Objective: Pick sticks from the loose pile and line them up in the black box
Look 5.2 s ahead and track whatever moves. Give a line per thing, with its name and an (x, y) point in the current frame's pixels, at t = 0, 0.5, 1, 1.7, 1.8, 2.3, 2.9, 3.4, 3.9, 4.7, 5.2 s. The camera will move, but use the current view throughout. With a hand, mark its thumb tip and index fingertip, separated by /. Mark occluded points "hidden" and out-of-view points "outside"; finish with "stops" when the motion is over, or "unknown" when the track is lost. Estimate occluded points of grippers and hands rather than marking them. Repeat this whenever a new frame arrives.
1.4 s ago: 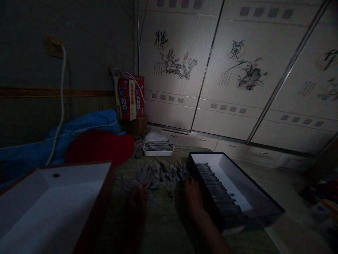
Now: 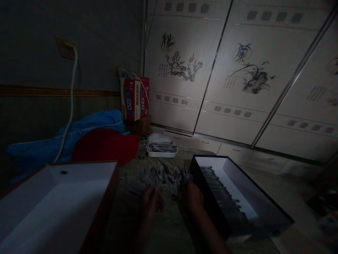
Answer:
dark stick in clear sleeve: hidden hidden (173, 205) (171, 187) (169, 187) (166, 188) (170, 196) stops
left hand: (159, 186)/(160, 192) (154, 184)/(154, 187) (155, 184)/(154, 187) (159, 189)/(158, 188) (156, 189)/(155, 187) (159, 188)/(157, 189) (168, 192)/(167, 192) (171, 193)/(171, 194) stops

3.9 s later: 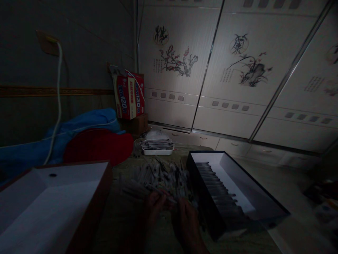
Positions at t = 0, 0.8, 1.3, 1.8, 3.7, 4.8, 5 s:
dark stick in clear sleeve: (163, 193) (162, 193) (162, 194) (162, 194) (159, 189) (172, 199) (169, 203)
left hand: (168, 194)/(167, 195) (167, 193)/(166, 194) (166, 192)/(166, 194) (167, 193)/(166, 195) (163, 193)/(163, 192) (162, 186)/(163, 181) (162, 188)/(163, 185)
right hand: (177, 206)/(175, 206) (175, 208)/(174, 206) (175, 208)/(174, 202) (177, 205)/(172, 206) (186, 210)/(185, 201) (180, 216)/(173, 214) (176, 217)/(169, 220)

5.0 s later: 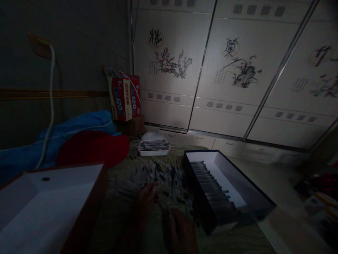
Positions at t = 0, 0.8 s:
left hand: (158, 188)/(159, 184) (163, 189)/(164, 189)

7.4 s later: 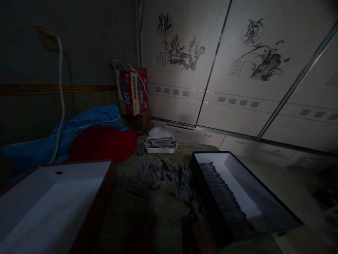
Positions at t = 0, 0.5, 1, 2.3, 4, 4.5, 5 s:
right hand: (190, 236)/(182, 222) (162, 210)/(154, 203) (174, 208)/(171, 200) unknown

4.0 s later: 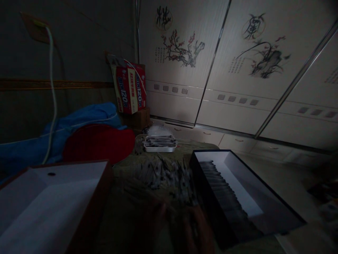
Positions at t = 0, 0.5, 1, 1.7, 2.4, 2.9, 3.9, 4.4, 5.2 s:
dark stick in clear sleeve: hidden (192, 195) (193, 194) (168, 206) (166, 207) (166, 207) (167, 208) (167, 207) (170, 207)
right hand: (185, 218)/(182, 215) (193, 210)/(189, 207) (197, 218)/(189, 203) (182, 216)/(180, 212) (183, 216)/(180, 219) (182, 221)/(178, 217) (181, 220)/(177, 226) (180, 220)/(179, 226) (186, 223)/(179, 228)

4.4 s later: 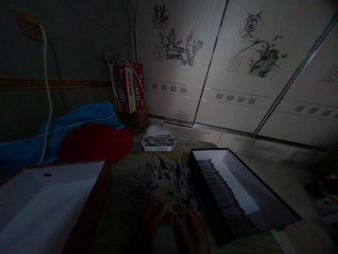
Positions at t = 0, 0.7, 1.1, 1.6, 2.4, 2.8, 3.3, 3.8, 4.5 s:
dark stick in clear sleeve: (165, 206) (168, 206) (166, 206) (166, 206) (166, 205) (166, 207) (166, 206) (166, 206) (195, 190)
left hand: (168, 207)/(166, 208) (169, 206)/(170, 210) (168, 205)/(169, 208) (169, 205)/(169, 209) (169, 205)/(169, 209) (169, 205)/(169, 208) (170, 206)/(170, 210) (171, 207)/(170, 211) (170, 203)/(177, 196)
right hand: (177, 218)/(177, 225) (184, 221)/(177, 226) (181, 218)/(176, 217) (181, 226)/(181, 213) (181, 221)/(180, 212) (181, 222)/(179, 212) (182, 224)/(178, 215) (181, 224)/(176, 217) (197, 211)/(195, 202)

